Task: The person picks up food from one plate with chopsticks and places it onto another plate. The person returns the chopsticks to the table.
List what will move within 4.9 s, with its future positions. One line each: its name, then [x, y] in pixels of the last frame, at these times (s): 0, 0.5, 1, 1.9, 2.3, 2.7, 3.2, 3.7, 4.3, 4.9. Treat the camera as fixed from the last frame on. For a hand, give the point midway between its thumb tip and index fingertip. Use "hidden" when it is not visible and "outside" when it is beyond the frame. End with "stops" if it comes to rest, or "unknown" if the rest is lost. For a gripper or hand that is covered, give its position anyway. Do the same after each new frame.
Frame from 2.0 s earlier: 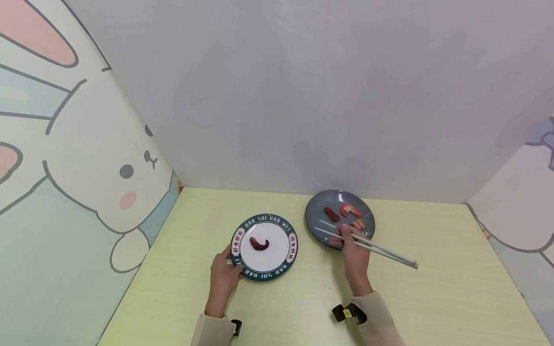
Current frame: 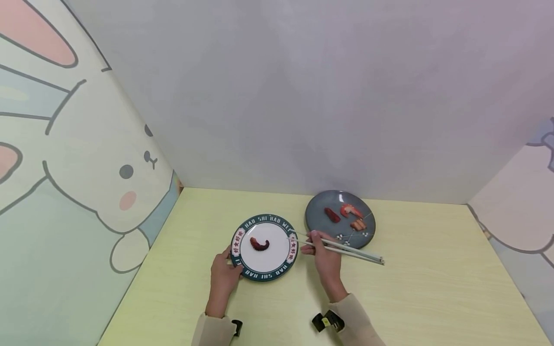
pair of pale chopsticks: [339, 249] [329, 249] [319, 250] [307, 252] [304, 251] [299, 250] [296, 248] stops
right hand: [311, 236] [304, 239] [294, 243] [282, 247] [279, 247] [276, 246] stops

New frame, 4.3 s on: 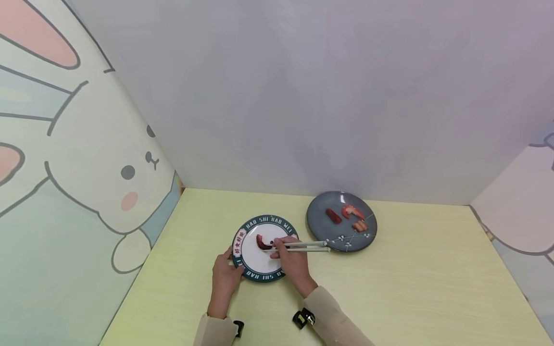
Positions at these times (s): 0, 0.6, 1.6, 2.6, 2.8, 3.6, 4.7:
pair of pale chopsticks: [296, 247] [297, 247] [301, 249] [310, 248] [312, 248] [319, 246] [334, 245]
dark red curled octopus tentacle: [263, 245] [263, 245] [264, 246] [270, 243] [271, 243] [274, 240] [288, 234]
right hand: [272, 245] [274, 245] [279, 245] [286, 242] [288, 242] [294, 240] [311, 236]

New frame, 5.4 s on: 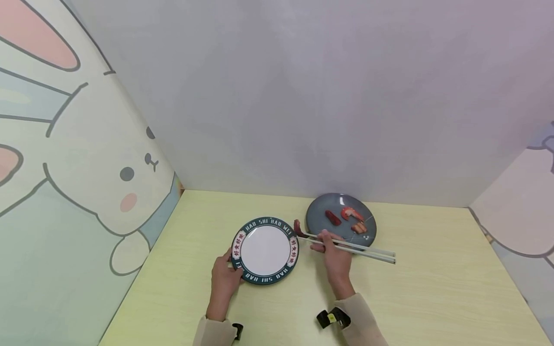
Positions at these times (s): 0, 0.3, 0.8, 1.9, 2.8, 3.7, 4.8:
pair of pale chopsticks: [347, 246] [352, 246] [359, 247] [374, 249] [384, 251] [391, 255] [392, 257]
dark red curled octopus tentacle: [299, 232] [305, 231] [311, 228] [326, 228] [335, 228] [343, 230] [344, 233]
right hand: [323, 235] [329, 234] [336, 233] [351, 233] [361, 234] [369, 237] [370, 239]

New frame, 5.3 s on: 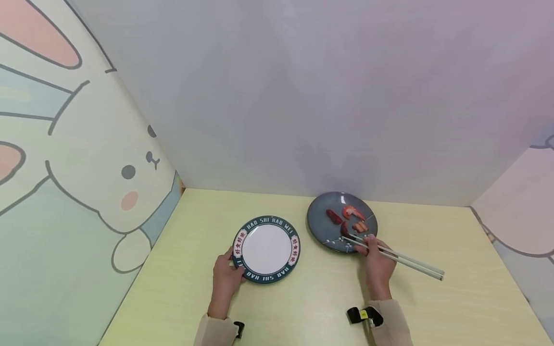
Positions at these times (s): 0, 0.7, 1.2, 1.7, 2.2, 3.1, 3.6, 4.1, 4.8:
pair of pale chopsticks: [393, 256] [392, 255] [392, 255] [396, 258] [402, 262] [389, 259] [378, 257] [371, 258] [369, 259]
right hand: [370, 238] [370, 237] [370, 237] [373, 239] [378, 240] [363, 239] [352, 239] [344, 240] [342, 242]

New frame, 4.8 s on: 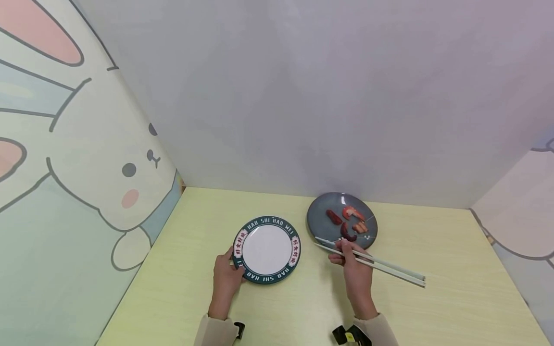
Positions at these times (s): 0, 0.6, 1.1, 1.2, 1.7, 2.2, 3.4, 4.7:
pair of pale chopsticks: [370, 261] [362, 262] [357, 264] [355, 265] [345, 272] [334, 279] [329, 292] [315, 297]
right hand: [342, 244] [334, 249] [327, 255] [326, 256] [322, 261] [316, 265] [321, 272] [313, 280]

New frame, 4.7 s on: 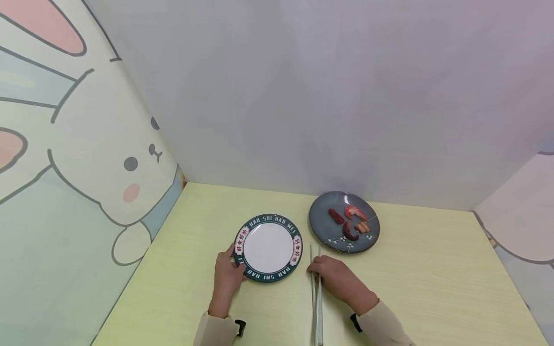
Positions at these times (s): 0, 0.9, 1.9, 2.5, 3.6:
right hand: [315, 280] [318, 280] [319, 288] [317, 291] [311, 287]

